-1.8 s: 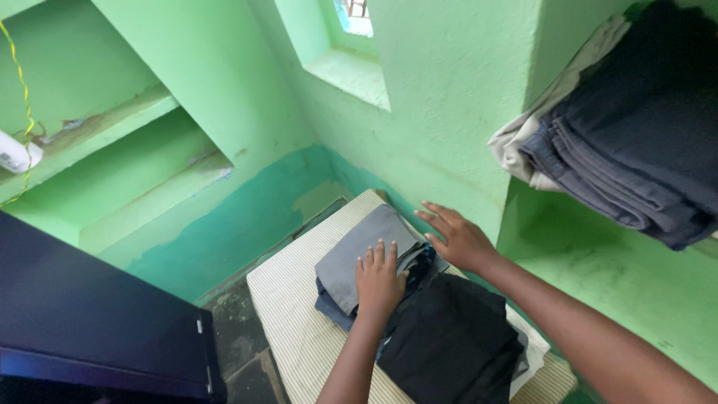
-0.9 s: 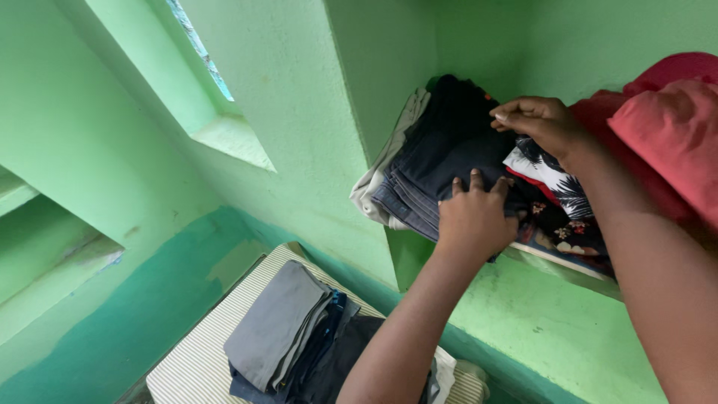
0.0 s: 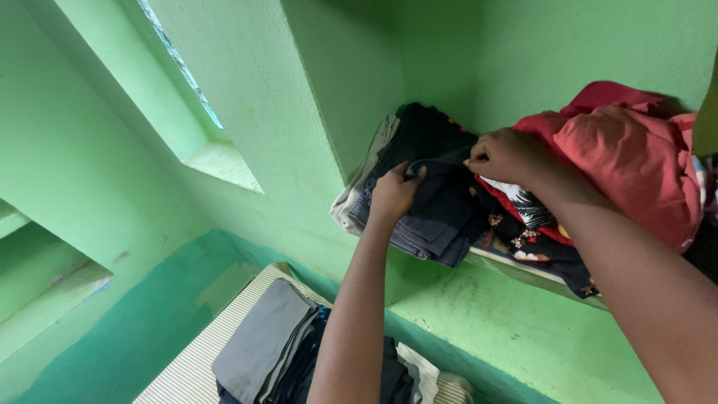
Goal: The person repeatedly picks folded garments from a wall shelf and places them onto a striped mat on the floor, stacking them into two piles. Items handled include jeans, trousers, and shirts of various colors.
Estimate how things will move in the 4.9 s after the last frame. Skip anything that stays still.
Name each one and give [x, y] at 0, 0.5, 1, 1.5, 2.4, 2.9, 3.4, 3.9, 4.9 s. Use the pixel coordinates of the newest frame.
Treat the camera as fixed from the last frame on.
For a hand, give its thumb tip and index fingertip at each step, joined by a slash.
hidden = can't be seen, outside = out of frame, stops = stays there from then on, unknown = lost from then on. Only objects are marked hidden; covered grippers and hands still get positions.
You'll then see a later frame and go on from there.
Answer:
folded dark blue-grey trousers: [429, 200] [434, 189] [428, 177] [417, 169] [421, 181] [384, 158] [375, 218] [322, 312] [346, 390]
left hand: [426, 169]/[410, 162] [413, 127]/[400, 119] [401, 120]/[392, 114] [427, 227]/[434, 200] [377, 164]/[367, 127] [303, 150]/[297, 114] [305, 266]/[300, 211] [355, 360]/[331, 307] outside
right hand: [467, 166]/[477, 164] [463, 181]/[466, 173] [437, 163]/[442, 149] [468, 160]/[478, 158] [469, 218]/[475, 203] [467, 199]/[476, 196] [351, 239]/[342, 229] [352, 322]/[326, 317] [393, 321]/[378, 325]

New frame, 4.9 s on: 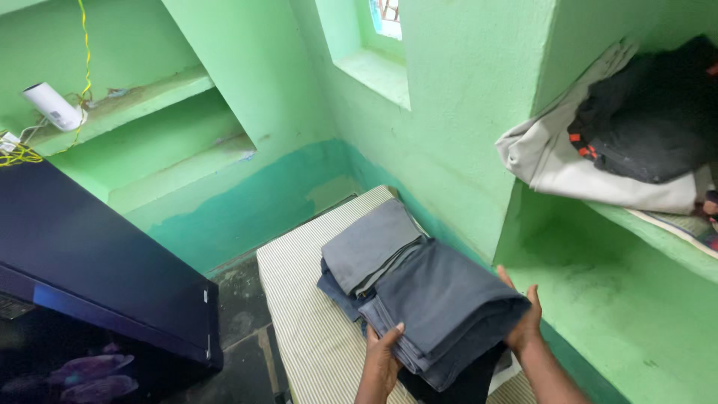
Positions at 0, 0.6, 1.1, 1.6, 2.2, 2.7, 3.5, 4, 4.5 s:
folded dark blue-grey trousers: [443, 309] [449, 322] [462, 304] stops
grey shorts with orange stripes: [651, 114] [651, 114] [651, 114] [651, 114] [651, 114] [651, 114] [644, 70] [633, 75] [500, 226]
left hand: [403, 324]/[383, 310] [414, 321]/[378, 292] [444, 325]/[427, 297] [440, 325]/[426, 298] [441, 320]/[428, 295] [563, 201]/[556, 181] [674, 96]/[678, 72] [611, 52]/[614, 38] [432, 220]/[456, 197]
right hand: [508, 267]/[483, 265] [454, 284]/[453, 252] [435, 306]/[430, 274] [433, 304]/[430, 273] [469, 251]/[461, 223] outside outside [684, 103]/[672, 103] [480, 224]/[462, 208]

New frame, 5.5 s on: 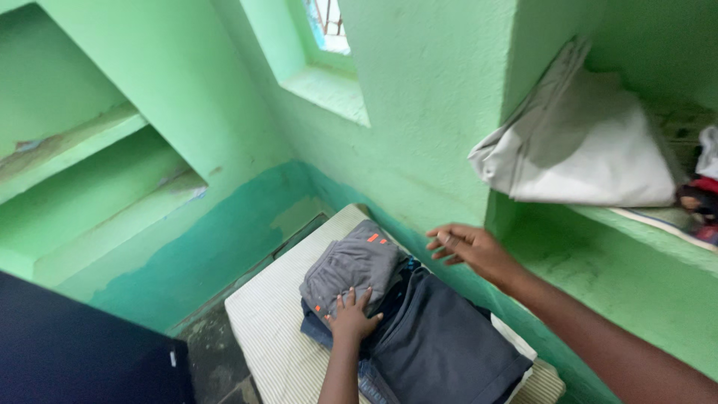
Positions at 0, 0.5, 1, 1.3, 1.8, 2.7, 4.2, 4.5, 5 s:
off-white trousers: [578, 146] [578, 146] [565, 117] [565, 130] [610, 112] [414, 337] [408, 342] [408, 345] [406, 350]
left hand: [383, 318]/[370, 288] [380, 313]/[373, 282] [580, 210]/[590, 136] [556, 203]/[580, 156] [579, 158]/[601, 125] outside/[399, 373] [473, 369]/[440, 338] [471, 364]/[439, 334] [402, 332]/[415, 328]
right hand: [445, 236]/[431, 237] [556, 157]/[572, 124] [565, 158]/[573, 119] [579, 148]/[588, 116] [609, 207]/[597, 199] [474, 302]/[461, 309] [470, 334]/[465, 326] [468, 335]/[463, 325] [453, 322]/[451, 331]

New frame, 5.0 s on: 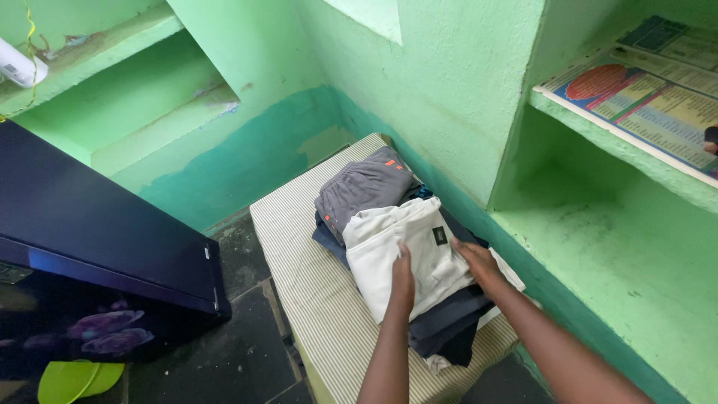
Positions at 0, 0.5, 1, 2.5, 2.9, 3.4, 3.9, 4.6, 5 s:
off-white trousers: [404, 258] [377, 263] [254, 256] [424, 267] [423, 255] [437, 258] [434, 260] [418, 267] [421, 265]
left hand: [403, 245]/[416, 246] [301, 327]/[321, 317] [412, 275]/[401, 252] [253, 368]/[255, 374] [300, 238]/[298, 236] [493, 284]/[482, 251] [361, 295]/[357, 297] [338, 339]/[340, 348] [341, 297]/[321, 290]
right hand: [451, 243]/[449, 253] [419, 249]/[415, 236] [213, 195]/[206, 144] [547, 219]/[545, 198] [541, 217]/[538, 203] [515, 210]/[520, 208] [511, 212]/[515, 196] [482, 215]/[489, 212] [486, 224]/[493, 225]

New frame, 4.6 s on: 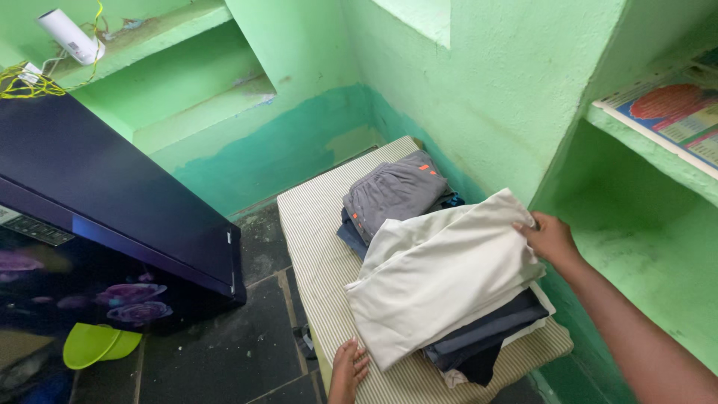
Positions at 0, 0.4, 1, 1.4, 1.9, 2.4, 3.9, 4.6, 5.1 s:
off-white trousers: [443, 275] [448, 274] [452, 273] [452, 276] [448, 278] [448, 283] [451, 274] [464, 257] [474, 259]
left hand: [353, 336]/[353, 345] [362, 295]/[342, 285] [382, 296]/[371, 277] [384, 279]/[377, 267] [383, 288]/[377, 274] [365, 307]/[356, 289] [362, 306]/[344, 315] [433, 235]/[419, 225] [429, 256]/[391, 246]
right hand: [519, 230]/[527, 229] [522, 241]/[529, 242] [523, 243]/[526, 228] [532, 240]/[532, 229] [503, 245]/[514, 233] [510, 236]/[511, 237] [514, 235]/[515, 246] [502, 256]/[504, 240] [522, 240]/[503, 249]

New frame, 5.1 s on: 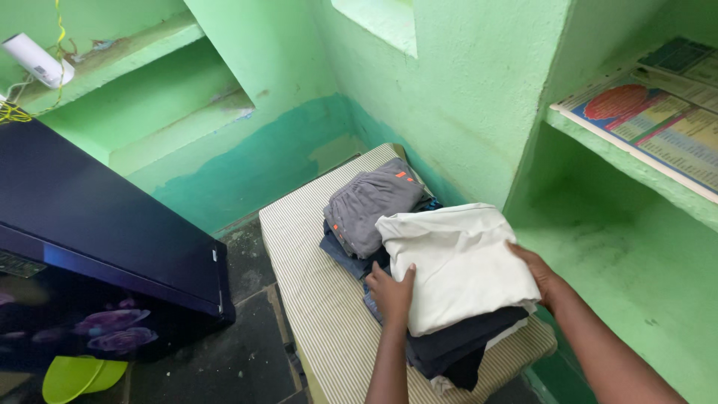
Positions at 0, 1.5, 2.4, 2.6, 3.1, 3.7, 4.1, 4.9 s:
grey shorts with orange stripes: [370, 202] [370, 202] [370, 202] [370, 202] [370, 202] [368, 189] [372, 192] [364, 173]
off-white trousers: [460, 267] [450, 290] [449, 296] stops
stack of folded grey and blue clothes: [348, 256] [348, 256] [348, 256] [348, 256] [373, 238] [378, 228] [370, 227] [365, 207]
left hand: [414, 267]/[377, 260] [439, 292]/[417, 268] [420, 297]/[404, 277] [394, 291]/[361, 279] [367, 244]/[341, 244] [351, 234]/[321, 224] [405, 252]/[420, 236] [395, 222]/[415, 210]
right hand: [503, 245]/[487, 254] [443, 282]/[442, 250] [426, 280]/[429, 253] [413, 271]/[424, 247] [413, 268]/[424, 246] [414, 267]/[426, 246] [411, 268]/[424, 246] [416, 272]/[429, 250]

